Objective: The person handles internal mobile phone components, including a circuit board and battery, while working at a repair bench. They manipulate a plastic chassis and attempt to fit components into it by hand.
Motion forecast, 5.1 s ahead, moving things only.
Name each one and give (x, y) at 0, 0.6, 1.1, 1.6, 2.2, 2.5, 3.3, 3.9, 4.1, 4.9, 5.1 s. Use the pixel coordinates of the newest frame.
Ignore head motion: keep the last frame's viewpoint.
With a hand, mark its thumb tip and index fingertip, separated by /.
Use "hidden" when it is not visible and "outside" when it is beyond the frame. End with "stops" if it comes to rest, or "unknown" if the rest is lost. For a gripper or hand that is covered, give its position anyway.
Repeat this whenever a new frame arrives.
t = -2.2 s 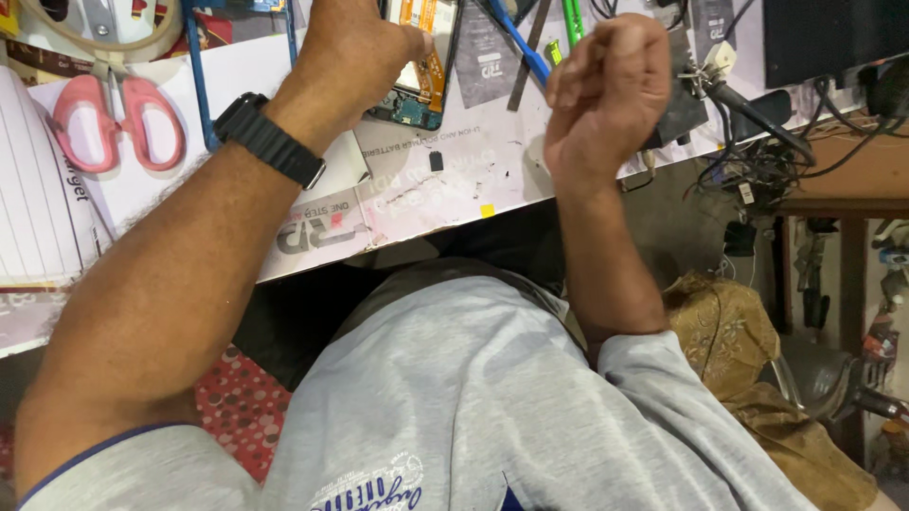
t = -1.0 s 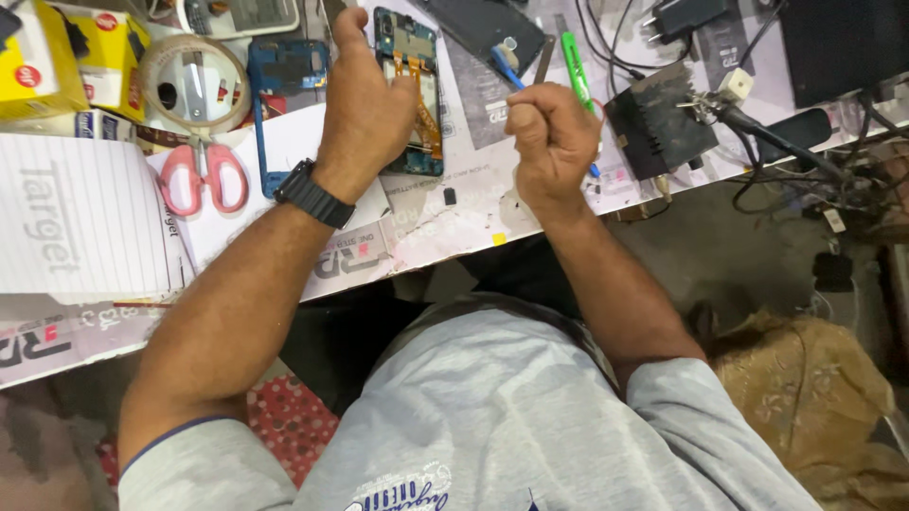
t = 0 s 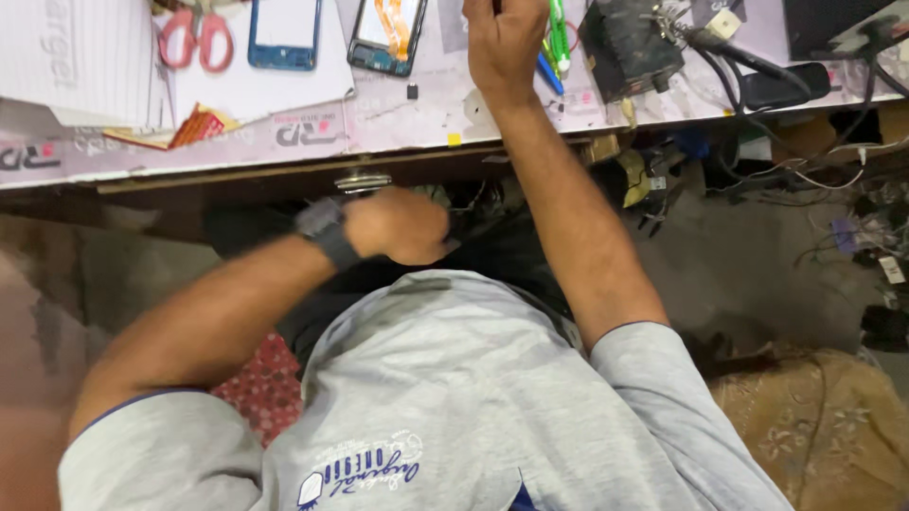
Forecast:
left hand: (432, 248)/(417, 245) (435, 211)/(425, 214) (439, 194)/(427, 197) (464, 225)/(454, 223) (457, 258)/(439, 254) (395, 179)/(370, 188) (384, 167)/(367, 178) (409, 168)/(387, 185) (412, 175)/(389, 191) (401, 172)/(371, 184) (398, 175)/(368, 186)
right hand: outside/(474, 10) (429, 148)/(443, 138) (454, 136)/(464, 125) (449, 97)/(459, 94) (454, 68)/(463, 74) (453, 67)/(462, 70) (453, 64)/(458, 63) (436, 91)/(443, 86) (428, 118)/(437, 110) (520, 67)/(525, 44) outside

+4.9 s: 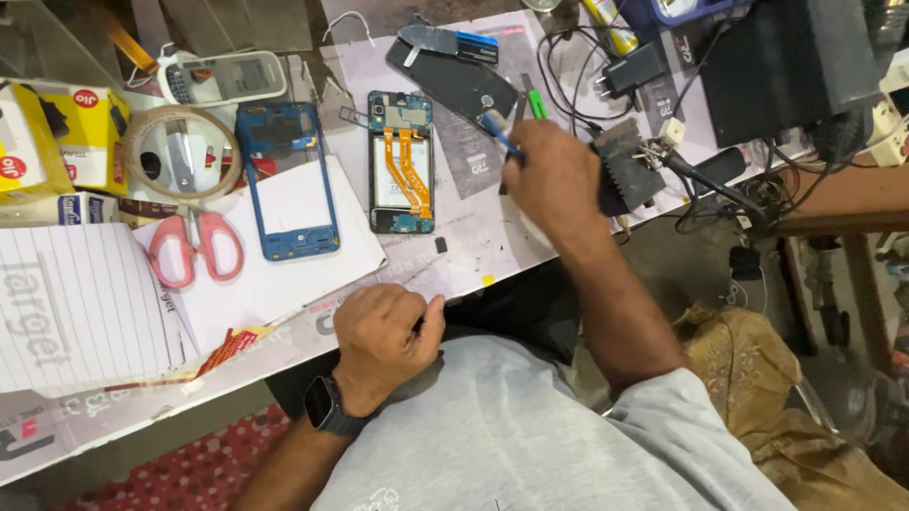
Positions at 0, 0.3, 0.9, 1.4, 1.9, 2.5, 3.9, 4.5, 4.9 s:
phone back cover, blue outside and black inside: (452, 81) (452, 81) (452, 81) (454, 88) (441, 58) stops
metal blade tool with blue and black handle: (452, 43) (452, 53) hidden hidden (525, 57) stops
left hand: (441, 299)/(416, 320) (439, 301)/(414, 322) (437, 304)/(412, 324) (445, 300)/(421, 320) (434, 289)/(415, 302) (352, 231)/(337, 243) (358, 188)/(342, 204) (361, 190)/(345, 206) (380, 181)/(362, 196)
right hand: (512, 158)/(514, 138) (493, 82)/(496, 60) unknown

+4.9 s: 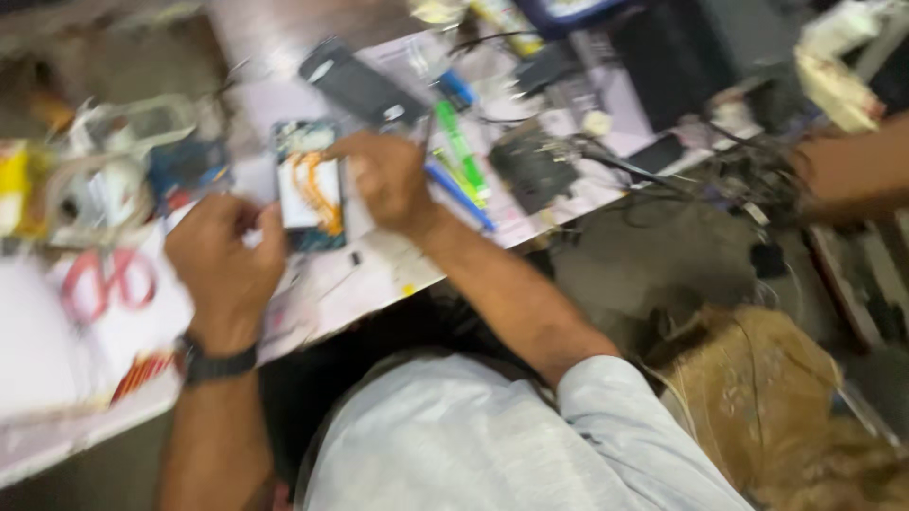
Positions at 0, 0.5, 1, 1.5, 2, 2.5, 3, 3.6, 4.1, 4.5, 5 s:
opened phone body with orange flex cables: (308, 185) (308, 185) (308, 185) (308, 185) (308, 185) (308, 185) (277, 176) (301, 170) (302, 160) (296, 174) (268, 157)
left hand: (270, 206)/(255, 223) (269, 207)/(258, 225) (273, 206)/(263, 221) (272, 210)/(261, 218) (254, 229)/(228, 201) (245, 243)/(231, 222) (244, 246)/(232, 227) (248, 239)/(227, 210) unknown
right hand: (356, 157)/(334, 149) (331, 148)/(333, 144) (325, 151)/(332, 149) (322, 147)/(326, 137) (333, 137)/(302, 119) (304, 142)/(268, 108) (299, 143)/(265, 110) (315, 135)/(307, 85) (324, 121)/(327, 80) (314, 126)/(319, 96) (392, 73)/(402, 52)

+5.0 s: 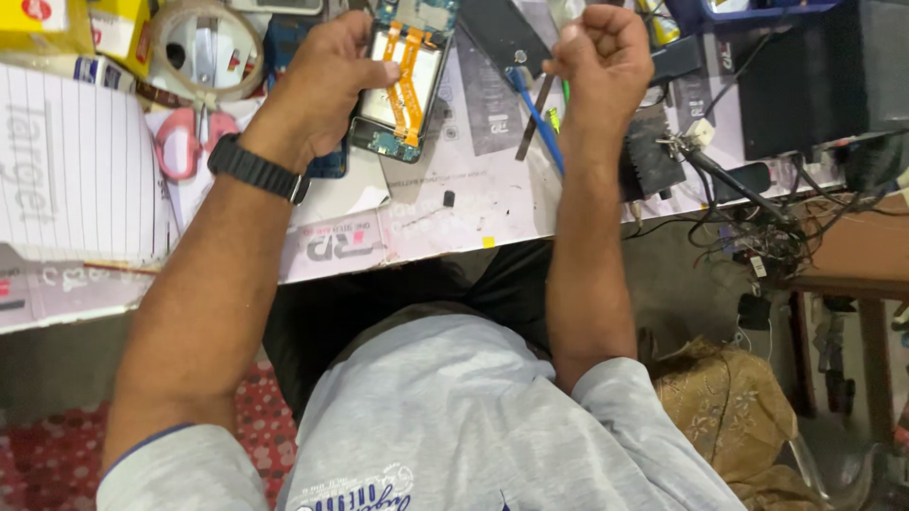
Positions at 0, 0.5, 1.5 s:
opened phone body with orange flex cables: (403, 74) (402, 55) (410, 63)
phone back cover, blue outside and black inside: (500, 34) (494, 15) (539, 38)
left hand: (398, 70)/(406, 40) (393, 49)/(397, 17) (389, 27)/(399, 34)
right hand: (561, 31)/(579, 14) (500, 66)/(532, 10) (555, 35)/(552, 2)

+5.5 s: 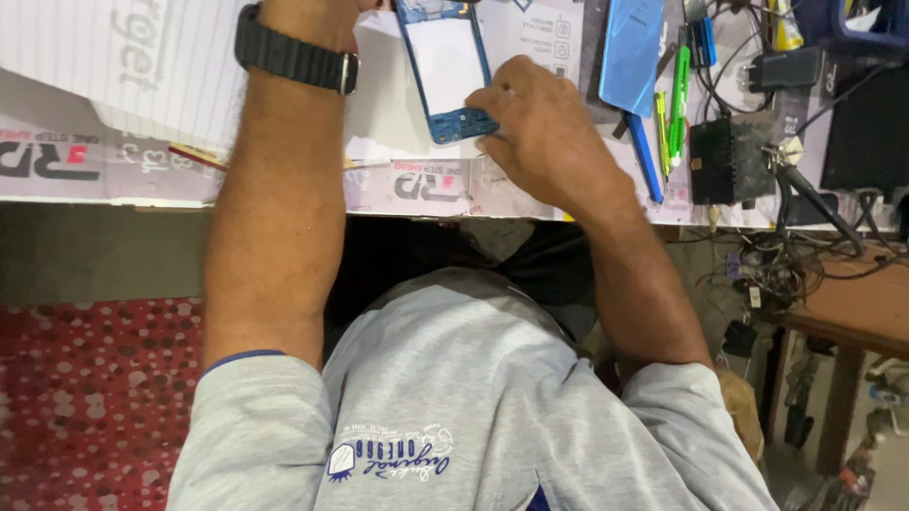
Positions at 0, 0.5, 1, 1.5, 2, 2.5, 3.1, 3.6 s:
opened phone body with orange flex cables: hidden hidden outside (559, 44) (549, 44) (545, 46) (541, 53) (539, 58)
blue plastic phone chassis frame: (445, 57) (460, 69) (649, 41) (632, 42) (603, 27) (608, 29) (667, 65) (662, 71)
right hand: (475, 147)/(474, 99) (456, 145)/(507, 68) (602, 147)/(701, 80) (596, 134)/(719, 71) (620, 122)/(660, 70) (658, 90)/(625, 72) (741, 103)/(701, 46) (705, 119)/(662, 43)

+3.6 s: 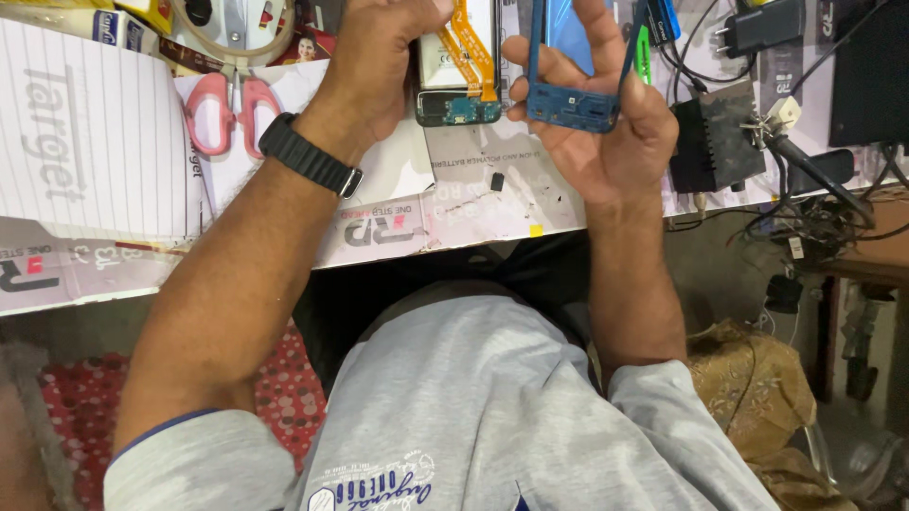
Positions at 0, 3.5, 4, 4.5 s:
opened phone body with orange flex cables: (457, 43) hidden (371, 118) (371, 118)
blue plastic phone chassis frame: (582, 35) (462, 103) stops
small black phone component: (497, 182) hidden (510, 154) (492, 161)
right hand: (639, 82)/(582, 1) (516, 182)/(514, 171) (510, 163)/(513, 140) (501, 168)/(496, 153)

